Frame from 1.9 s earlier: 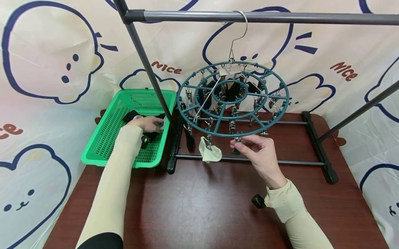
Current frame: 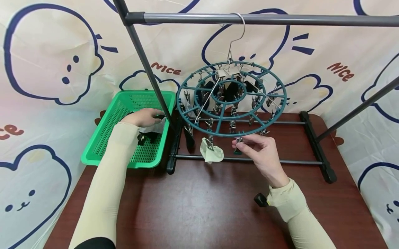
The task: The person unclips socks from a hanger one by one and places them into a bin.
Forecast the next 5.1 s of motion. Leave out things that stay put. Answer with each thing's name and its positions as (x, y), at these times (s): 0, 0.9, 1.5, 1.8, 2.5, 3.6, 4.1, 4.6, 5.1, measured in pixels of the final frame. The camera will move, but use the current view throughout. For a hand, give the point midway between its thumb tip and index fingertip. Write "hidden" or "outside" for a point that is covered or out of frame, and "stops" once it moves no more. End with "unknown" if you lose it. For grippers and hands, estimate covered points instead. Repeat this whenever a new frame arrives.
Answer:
pale green sock: (211, 152) (211, 152) (228, 160) (228, 162) (229, 162) (227, 166) stops
left hand: (159, 117) (197, 153) (217, 158) (215, 162) (213, 162) (217, 163) (217, 163) (216, 162) (215, 165)
right hand: (233, 141) (242, 138) (248, 133) (250, 134) (257, 138) (224, 145) (221, 145) (223, 146) (225, 143)

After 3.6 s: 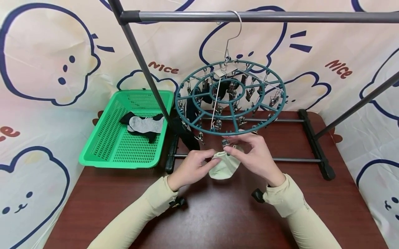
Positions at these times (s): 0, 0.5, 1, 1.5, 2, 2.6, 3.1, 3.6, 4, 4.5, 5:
pale green sock: (224, 166) (224, 166) (225, 166) (224, 167) (217, 174) (195, 159) (159, 134) (131, 114) (122, 106) (116, 104) (129, 107)
left hand: (215, 162) (215, 162) (214, 161) (213, 165) (207, 172) (184, 159) (148, 135) (120, 116) (111, 106) (106, 103) (117, 109)

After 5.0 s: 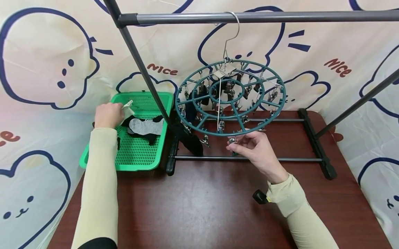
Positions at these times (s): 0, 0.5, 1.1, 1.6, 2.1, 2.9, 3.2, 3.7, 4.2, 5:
pale green sock: (128, 109) (138, 117) (140, 122) (141, 126) (141, 126) (137, 127) stops
black sock: (193, 144) (193, 144) (193, 144) (193, 144) (193, 144) (193, 144) (193, 144) (202, 148) (215, 159) (226, 166)
left hand: (116, 111) (130, 120) (137, 127) (137, 130) (135, 129) (144, 122) (166, 131) (188, 152) (203, 164) (222, 168)
right hand: (226, 144) (226, 144) (226, 144) (225, 144) (226, 144) (231, 142) (238, 138) (250, 130) (257, 121) (237, 147)

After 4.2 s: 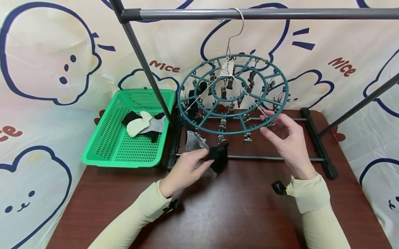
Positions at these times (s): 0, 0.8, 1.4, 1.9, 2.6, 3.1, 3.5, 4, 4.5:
black sock: (218, 157) (230, 165) (232, 166) (231, 162) (226, 164) (226, 164) (225, 163) (222, 166) (212, 169)
left hand: (205, 162) (223, 166) (228, 168) (222, 164) (218, 157) (218, 156) (217, 154) (216, 158) (206, 162)
right hand: (260, 120) (239, 146) (227, 144) (229, 143) (227, 141) stops

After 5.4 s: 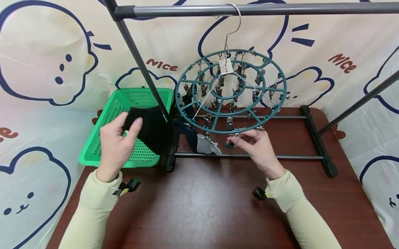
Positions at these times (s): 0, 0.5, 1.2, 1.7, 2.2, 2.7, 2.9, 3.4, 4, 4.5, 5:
black sock: (152, 129) (123, 109) (117, 96) (115, 98) (140, 100) (149, 107) (153, 111) (153, 114) (134, 111) (133, 111) (140, 115)
left hand: (137, 120) (107, 99) (103, 86) (101, 86) (133, 102) (146, 108) (149, 110) (153, 115) (155, 121) (156, 118) (150, 106)

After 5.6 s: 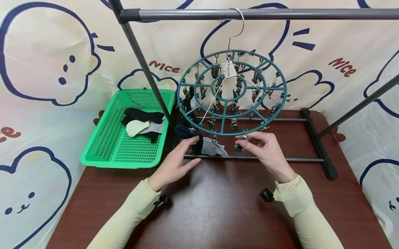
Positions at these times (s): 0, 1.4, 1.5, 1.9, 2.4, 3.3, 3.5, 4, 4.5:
gray sock: (213, 148) (228, 170) stops
left hand: (195, 147) (217, 171) stops
right hand: (234, 140) (236, 148) (236, 150) (231, 142) (217, 149) (221, 146) (231, 145) (237, 149) (214, 150)

